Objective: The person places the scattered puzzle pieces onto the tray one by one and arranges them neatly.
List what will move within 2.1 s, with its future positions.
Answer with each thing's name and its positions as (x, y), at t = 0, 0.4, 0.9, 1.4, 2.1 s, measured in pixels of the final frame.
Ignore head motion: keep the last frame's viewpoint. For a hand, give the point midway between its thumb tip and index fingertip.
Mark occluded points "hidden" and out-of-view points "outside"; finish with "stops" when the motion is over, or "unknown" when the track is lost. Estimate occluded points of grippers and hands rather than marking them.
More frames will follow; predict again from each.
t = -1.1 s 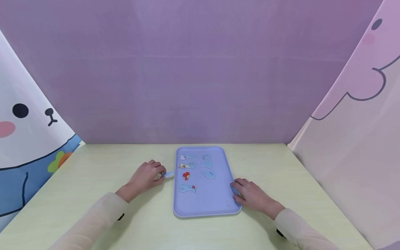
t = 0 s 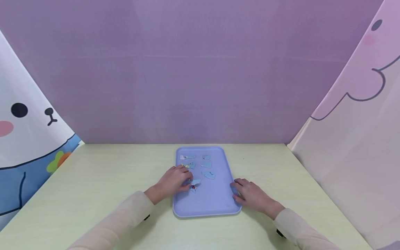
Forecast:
narrow plain blue puzzle piece: (195, 183) (202, 186) (209, 187) stops
left hand: (189, 184) (198, 186) (204, 187) (206, 186) (207, 187)

